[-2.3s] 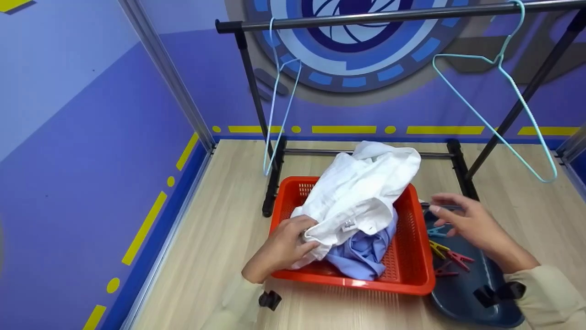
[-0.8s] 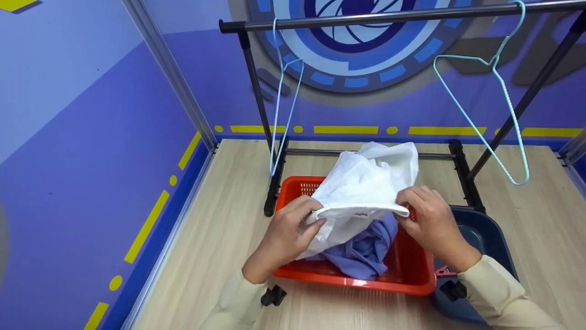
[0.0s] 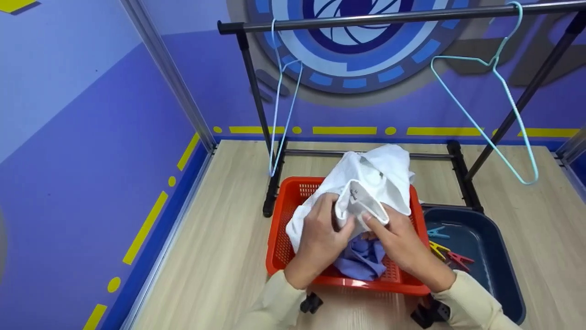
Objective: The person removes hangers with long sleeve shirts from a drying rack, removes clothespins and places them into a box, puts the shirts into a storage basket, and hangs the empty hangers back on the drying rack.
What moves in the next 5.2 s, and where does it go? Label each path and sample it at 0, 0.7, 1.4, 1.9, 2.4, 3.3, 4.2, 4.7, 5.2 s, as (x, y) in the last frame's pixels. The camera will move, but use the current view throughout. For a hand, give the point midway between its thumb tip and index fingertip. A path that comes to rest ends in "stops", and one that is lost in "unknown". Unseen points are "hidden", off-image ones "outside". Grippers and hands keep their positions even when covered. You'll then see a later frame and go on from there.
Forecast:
white long-sleeve shirt: (359, 191) (358, 193) (362, 197) (361, 199) (358, 200) (356, 208) (353, 209) (358, 210) (353, 207)
left hand: (350, 211) (366, 228) (368, 220) (371, 226) (358, 221) (343, 223) (363, 236) (399, 242) (393, 218)
right hand: (364, 213) (365, 221) (358, 238) (366, 243) (395, 233) (416, 235) (387, 236) unknown

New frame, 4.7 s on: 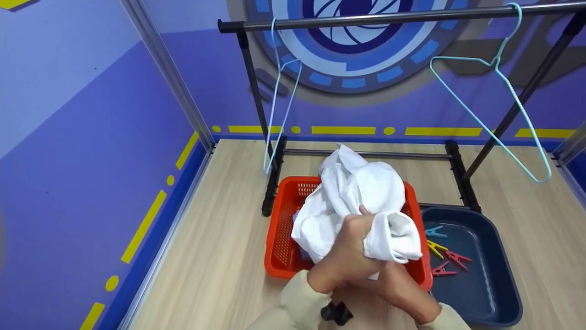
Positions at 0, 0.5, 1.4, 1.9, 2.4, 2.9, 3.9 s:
white long-sleeve shirt: (357, 209) (352, 206) (361, 202) (368, 202) (372, 194) (366, 190) (363, 190)
left hand: (398, 240) (392, 217) (318, 187) (370, 222) (381, 208) (370, 209) (362, 202)

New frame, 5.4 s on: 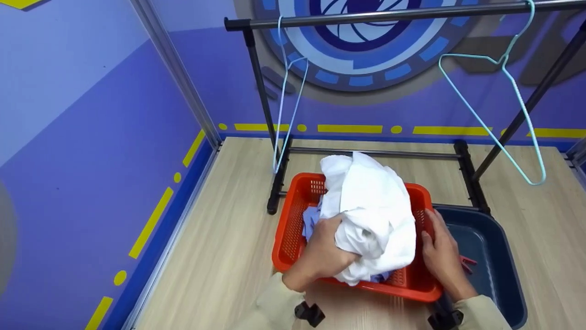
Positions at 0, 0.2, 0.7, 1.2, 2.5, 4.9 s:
white long-sleeve shirt: (368, 218) (371, 225) (387, 241) (380, 231) (357, 238) (357, 230)
left hand: (363, 240) (370, 247) (375, 236) (343, 198) (329, 215) (365, 257)

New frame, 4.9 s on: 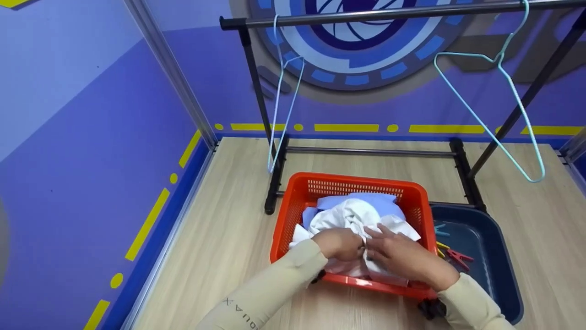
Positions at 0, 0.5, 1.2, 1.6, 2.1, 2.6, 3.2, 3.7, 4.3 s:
white long-sleeve shirt: (355, 229) (359, 242) (358, 247) stops
left hand: (363, 255) (362, 261) (359, 256) (358, 257) (350, 273) (351, 276) (350, 270) stops
right hand: (366, 252) (367, 283) (366, 280) (367, 279) (403, 250) (425, 237) (422, 230) (469, 237) (507, 264)

